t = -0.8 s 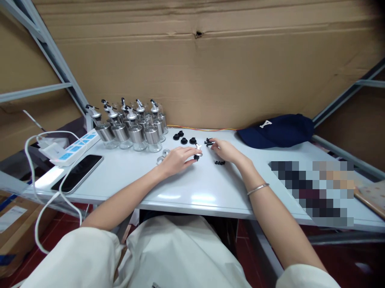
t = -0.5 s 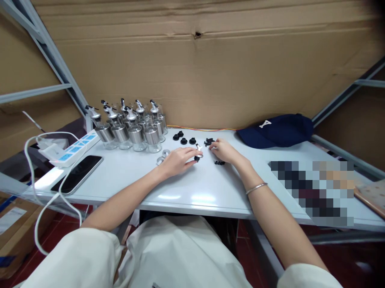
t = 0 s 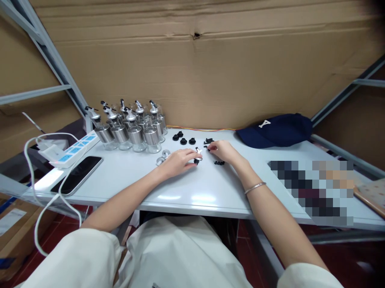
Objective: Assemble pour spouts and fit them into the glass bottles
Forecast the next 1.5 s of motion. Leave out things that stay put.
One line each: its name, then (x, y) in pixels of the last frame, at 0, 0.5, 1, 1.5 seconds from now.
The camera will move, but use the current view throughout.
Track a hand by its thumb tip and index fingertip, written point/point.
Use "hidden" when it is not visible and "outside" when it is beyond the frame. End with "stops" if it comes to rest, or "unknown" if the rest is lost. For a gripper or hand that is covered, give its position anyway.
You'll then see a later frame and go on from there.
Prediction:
silver pour spout with black base: (198, 156) (196, 152) (195, 145) (193, 144)
small black spout lever cap: (206, 147) (198, 140) (196, 138) (195, 136)
left hand: (196, 165)/(201, 158) (196, 160)/(200, 152) (195, 155)/(198, 147) (193, 153)/(194, 144)
right hand: (212, 151)/(207, 150) (205, 142)/(202, 142) (200, 141)/(200, 143) (199, 145)/(194, 136)

